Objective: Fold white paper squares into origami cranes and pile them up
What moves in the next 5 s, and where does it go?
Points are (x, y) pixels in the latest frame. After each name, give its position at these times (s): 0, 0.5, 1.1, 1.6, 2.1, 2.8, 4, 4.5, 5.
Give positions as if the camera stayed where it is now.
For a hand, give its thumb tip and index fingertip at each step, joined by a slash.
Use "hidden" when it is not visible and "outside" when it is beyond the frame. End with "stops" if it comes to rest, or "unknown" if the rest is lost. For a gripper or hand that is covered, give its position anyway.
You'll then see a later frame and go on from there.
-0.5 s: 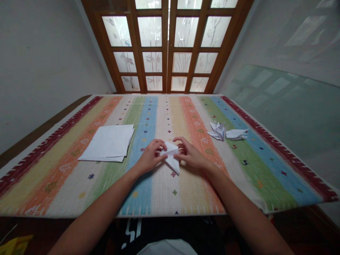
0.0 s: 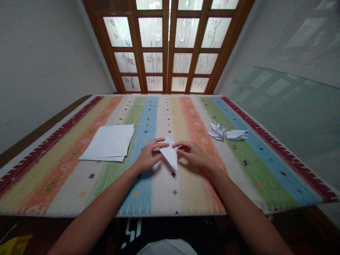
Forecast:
partly folded white paper crane: (170, 153) (171, 150) (169, 146) (167, 147) (170, 146) (170, 149) (166, 148) (168, 151) (170, 153)
left hand: (163, 154)/(170, 147) (164, 148)/(164, 140) (168, 151)/(171, 149) (165, 146)/(167, 146) (164, 146)/(167, 139) (165, 145)/(165, 144) (166, 151)/(164, 149) (164, 157)/(168, 155) (164, 158)/(170, 159)
right hand: (175, 152)/(172, 150) (175, 146)/(176, 142) (170, 155)/(170, 148) (174, 151)/(172, 147) (175, 149)/(173, 147) (175, 147)/(173, 146) (175, 150)/(169, 148) (175, 154)/(166, 150) (173, 155)/(167, 152)

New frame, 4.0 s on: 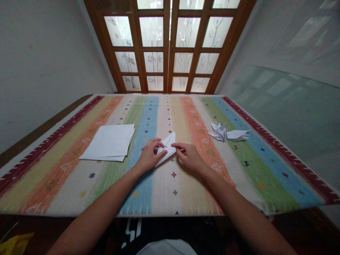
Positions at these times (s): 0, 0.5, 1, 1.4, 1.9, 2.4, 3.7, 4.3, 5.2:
partly folded white paper crane: (167, 148) (168, 151) (170, 153) (170, 154) (171, 152) (172, 153) (169, 153) stops
left hand: (166, 151)/(164, 149) (164, 157)/(169, 155) (164, 158)/(171, 159) (164, 159)/(170, 159) (168, 163)/(169, 157) (167, 161)/(168, 161) (165, 157)/(167, 160) (163, 157)/(165, 160) (163, 157)/(163, 158)
right hand: (176, 150)/(169, 148) (175, 154)/(166, 150) (174, 155)/(168, 152) (175, 155)/(165, 149) (177, 159)/(168, 144) (175, 160)/(167, 152) (174, 154)/(172, 155) (173, 153)/(172, 154) (171, 152)/(165, 152)

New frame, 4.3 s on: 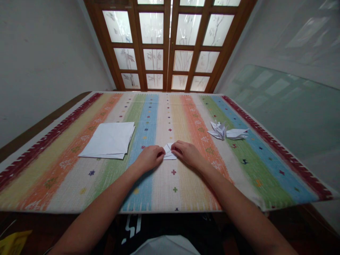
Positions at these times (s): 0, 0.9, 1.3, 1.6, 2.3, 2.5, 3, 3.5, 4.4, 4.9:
partly folded white paper crane: (168, 151) (167, 153) (168, 153) (168, 152) (167, 153) (167, 152) (171, 152) (170, 152) (171, 157) (169, 157)
left hand: (162, 155)/(165, 157) (162, 155)/(162, 156) (162, 155)/(163, 151) (162, 155)/(163, 157) (156, 157)/(164, 157) (155, 157)/(163, 158) (170, 162)/(169, 159) (166, 156)/(169, 155) (165, 159)/(167, 150) (165, 159)/(166, 160)
right hand: (173, 151)/(172, 152) (171, 150)/(165, 150) (172, 151)/(165, 148) (171, 151)/(169, 152) (174, 152)/(170, 150) (174, 152)/(172, 153) (177, 159)/(171, 156) (174, 149)/(173, 152) (173, 154)/(172, 150) (171, 164)/(174, 164)

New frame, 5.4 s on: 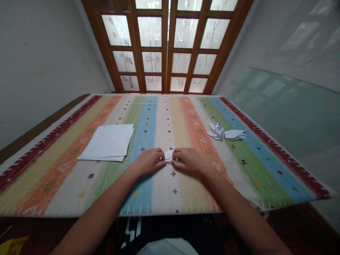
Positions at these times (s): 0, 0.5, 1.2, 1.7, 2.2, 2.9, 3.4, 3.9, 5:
partly folded white paper crane: (169, 156) (170, 156) (169, 157) (168, 159) (171, 157) (178, 158) (176, 154) (169, 151) (170, 143)
left hand: (165, 163)/(163, 164) (164, 161)/(164, 161) (160, 159)/(165, 158) (158, 161)/(163, 163) (163, 161)/(167, 166) (174, 166)/(172, 164) (169, 155)/(167, 157) (168, 150)/(166, 153) (167, 146)/(167, 147)
right hand: (174, 162)/(175, 165) (173, 160)/(170, 156) (174, 160)/(169, 153) (174, 161)/(172, 160) (173, 161)/(172, 160) (181, 145)/(177, 144) (181, 151)/(188, 160) (167, 153)/(171, 156) (172, 146)/(170, 145)

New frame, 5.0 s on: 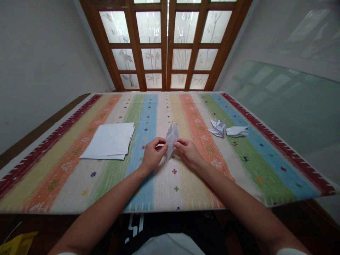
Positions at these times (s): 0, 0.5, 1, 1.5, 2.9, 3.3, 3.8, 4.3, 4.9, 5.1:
partly folded white paper crane: (171, 141) (171, 142) (170, 143) (169, 144) (157, 141) (159, 142) (157, 142) (156, 139) (165, 146) (166, 147)
left hand: (168, 144)/(168, 145) (169, 146)/(170, 146) (167, 145)/(165, 143) (166, 144)/(165, 143) (161, 138)/(161, 134) (160, 138)/(160, 134) (159, 137)/(157, 133) (159, 137)/(152, 126) (171, 147)/(153, 123) (171, 148)/(154, 125)
right hand: (172, 144)/(171, 143) (173, 145)/(170, 146) (172, 144)/(175, 143) (169, 145)/(173, 146) (165, 152)/(170, 150) (166, 155)/(170, 151) (171, 152)/(166, 150) (166, 150)/(171, 148) (170, 145)/(171, 146) (169, 147)/(170, 148)

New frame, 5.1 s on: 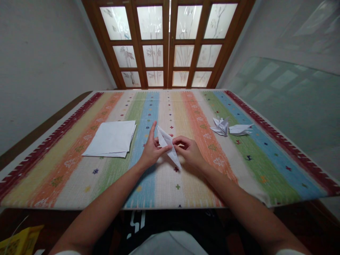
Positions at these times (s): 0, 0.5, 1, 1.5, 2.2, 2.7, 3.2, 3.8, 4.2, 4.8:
partly folded white paper crane: (167, 145) (170, 145) (170, 145) (163, 142) (160, 140) (162, 143) (168, 146) (171, 147) (171, 147) (170, 141)
left hand: (173, 146)/(155, 122) (172, 144)/(167, 137) (173, 144)/(169, 143) (167, 139)/(164, 141) (162, 137)/(159, 138) (165, 140)/(155, 131) (165, 148)/(166, 143) (171, 149)/(168, 143) (172, 147)/(162, 135) (169, 143)/(171, 144)
right hand: (171, 145)/(172, 145) (173, 143)/(176, 141) (171, 145)/(173, 140) (166, 154)/(168, 152) (167, 152)/(166, 158) (170, 148)/(168, 140) (173, 149)/(171, 147) (172, 143)/(173, 145) (170, 147)/(174, 140) (167, 151)/(171, 146)

